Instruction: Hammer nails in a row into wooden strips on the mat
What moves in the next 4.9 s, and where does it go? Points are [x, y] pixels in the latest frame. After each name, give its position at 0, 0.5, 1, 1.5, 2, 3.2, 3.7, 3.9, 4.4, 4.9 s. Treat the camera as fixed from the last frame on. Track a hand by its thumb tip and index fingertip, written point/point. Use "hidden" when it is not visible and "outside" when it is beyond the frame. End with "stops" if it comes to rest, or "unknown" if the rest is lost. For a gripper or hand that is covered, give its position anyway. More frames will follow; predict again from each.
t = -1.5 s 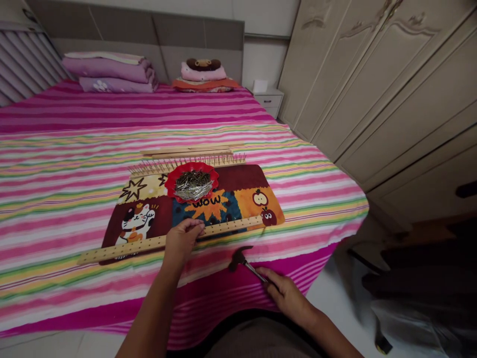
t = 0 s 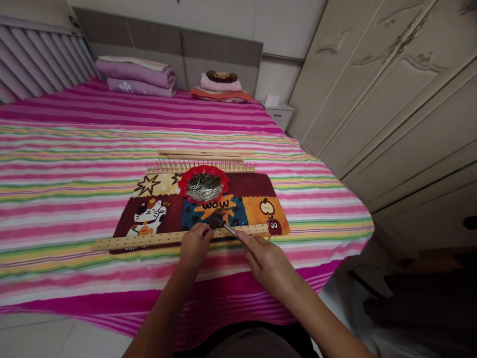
claw hammer: [232, 231] [251, 277] [251, 274] [252, 275] [252, 275] [248, 252] [227, 233] [241, 266] [252, 275] [250, 275]
metal nail: hidden hidden hidden [201, 199] [204, 228] [206, 230] [205, 231] [207, 231] hidden hidden
left hand: [213, 229]/[214, 233] [207, 224]/[210, 222] [198, 192]/[196, 196] [200, 199]/[196, 197] [208, 226]/[202, 226] [206, 230]/[207, 230] [205, 231]/[206, 231] [206, 231]/[207, 231] [194, 195]/[196, 193] [197, 194]/[200, 197]
right hand: [250, 250]/[234, 229] [266, 292]/[253, 279] [265, 289]/[253, 275] [264, 287]/[253, 276] [264, 289]/[254, 276] [262, 271]/[250, 250] [246, 255]/[231, 234] [259, 281]/[242, 263] [263, 288]/[252, 277] [265, 290]/[252, 278]

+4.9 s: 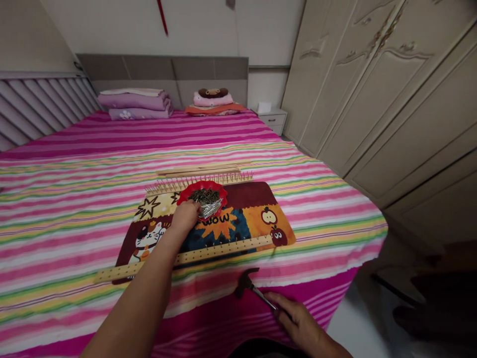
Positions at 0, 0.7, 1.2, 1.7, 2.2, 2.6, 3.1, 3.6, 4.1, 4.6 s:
claw hammer: [259, 293] [258, 293] [258, 293] [259, 293] [258, 293] [258, 293] [259, 295] [258, 295] [259, 293] [227, 263]
metal nail: hidden hidden [191, 202] [186, 207] [182, 216] [172, 236] [186, 242] [198, 250] stops
left hand: [196, 211]/[200, 214] [196, 212]/[199, 213] [193, 202]/[191, 201] [190, 206]/[185, 205] [182, 215]/[179, 213] [168, 239]/[171, 239] [187, 242]/[184, 242] [202, 248]/[198, 249] [199, 250]/[199, 251] [199, 252]/[201, 254]
right hand: [275, 310]/[261, 297] [274, 309]/[260, 298] [274, 310]/[260, 295] [274, 310]/[260, 297] [273, 308]/[260, 295] [273, 308]/[260, 294] [273, 310]/[260, 295] [274, 309]/[261, 294] [273, 310]/[261, 295] [245, 284]/[227, 263]

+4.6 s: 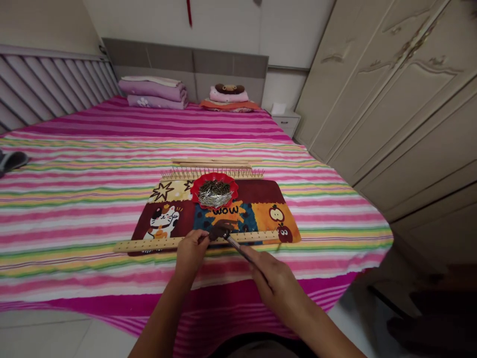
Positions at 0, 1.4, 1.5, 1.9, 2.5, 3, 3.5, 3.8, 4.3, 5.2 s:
claw hammer: [238, 248] [260, 298] [262, 298] [264, 289] stops
wooden strip with rows of holes: [198, 241] [218, 237] [221, 236] [228, 239] stops
metal nail: hidden hidden hidden hidden hidden [203, 198] [199, 198] [218, 208] [236, 230] [237, 232]
left hand: [209, 237]/[210, 239] [223, 240]/[224, 235] [226, 240]/[228, 235] [228, 244]/[229, 233] [205, 201]/[207, 205] [202, 199]/[202, 202] [201, 197]/[199, 199] [221, 208]/[215, 208] [239, 230]/[234, 228] [237, 232]/[237, 234]
right hand: [255, 268]/[240, 247] [278, 318]/[260, 302] [279, 317]/[262, 301] [278, 305]/[265, 290] [277, 302]/[265, 288] [277, 301]/[264, 288] [276, 302]/[264, 288] [277, 302]/[265, 287] [279, 303]/[265, 289] [280, 304]/[265, 289]

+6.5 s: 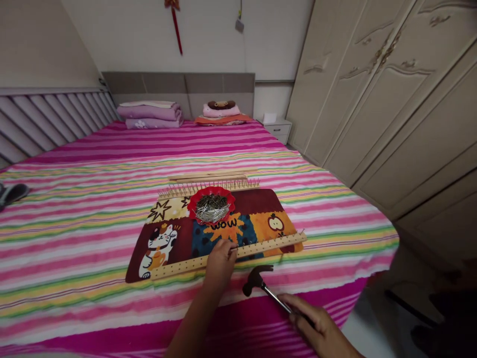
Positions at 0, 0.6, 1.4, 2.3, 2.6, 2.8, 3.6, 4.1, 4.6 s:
claw hammer: [271, 294] [270, 299] [269, 299] [271, 300] [270, 292] [260, 257] [265, 303] [268, 300] [269, 300]
metal nail: hidden hidden [217, 246] [231, 248] [231, 250] [231, 250] hidden hidden hidden
left hand: [233, 248]/[237, 247] [202, 216]/[202, 218] [217, 246]/[216, 241] [230, 248]/[232, 248] [231, 250]/[233, 251] [230, 250]/[234, 252] [230, 250]/[235, 252] [200, 217]/[200, 218] [198, 214]/[198, 218]
right hand: [290, 312]/[275, 294] [288, 316]/[273, 302] [286, 315]/[272, 301] [289, 319]/[272, 303] [289, 313]/[273, 295] [280, 281]/[264, 259] [285, 322]/[268, 302] [284, 315]/[270, 302] [283, 313]/[270, 301]

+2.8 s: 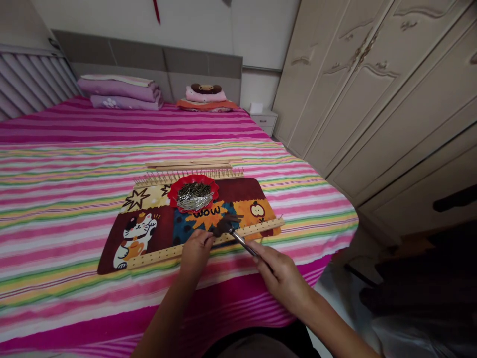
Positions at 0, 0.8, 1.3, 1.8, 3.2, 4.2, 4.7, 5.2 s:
claw hammer: [241, 241] [245, 281] [247, 279] [248, 279] [248, 280] [233, 243] [231, 259] [246, 277]
metal nail: hidden hidden hidden [181, 204] [204, 235] [207, 239] hidden hidden
left hand: [213, 237]/[217, 239] [213, 237]/[217, 239] [182, 206]/[182, 206] [179, 202]/[179, 206] [206, 233]/[204, 232] [206, 239]/[209, 242] [205, 239]/[208, 241] [185, 210]/[188, 209]
right hand: [258, 260]/[245, 242] [261, 296]/[247, 280] [261, 291]/[250, 281] [261, 289]/[249, 280] [263, 292]/[250, 280] [249, 262]/[236, 243] [249, 274]/[233, 257] [260, 290]/[248, 280]

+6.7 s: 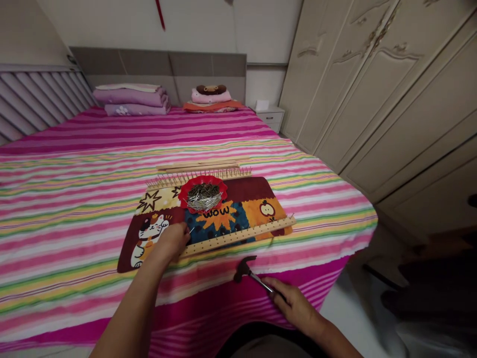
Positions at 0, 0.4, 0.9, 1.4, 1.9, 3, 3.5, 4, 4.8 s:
claw hammer: [257, 279] [258, 279] [258, 281] [229, 240] [241, 264] hidden hidden hidden [258, 281]
metal nail: [189, 232] [205, 237] [209, 239] [208, 241] hidden hidden hidden hidden hidden
metal nail: hidden hidden hidden hidden hidden hidden hidden [190, 201] [193, 242]
left hand: [186, 235]/[188, 237] [207, 237]/[203, 236] [208, 239]/[208, 239] [206, 241]/[209, 243] [206, 242]/[210, 243] [200, 234]/[204, 231] [195, 202]/[200, 204] [190, 201]/[191, 203] [192, 240]/[188, 240]
right hand: [272, 292]/[259, 279] [271, 291]/[259, 278] [272, 293]/[259, 281] [248, 258]/[233, 240] [263, 281]/[245, 262] unknown

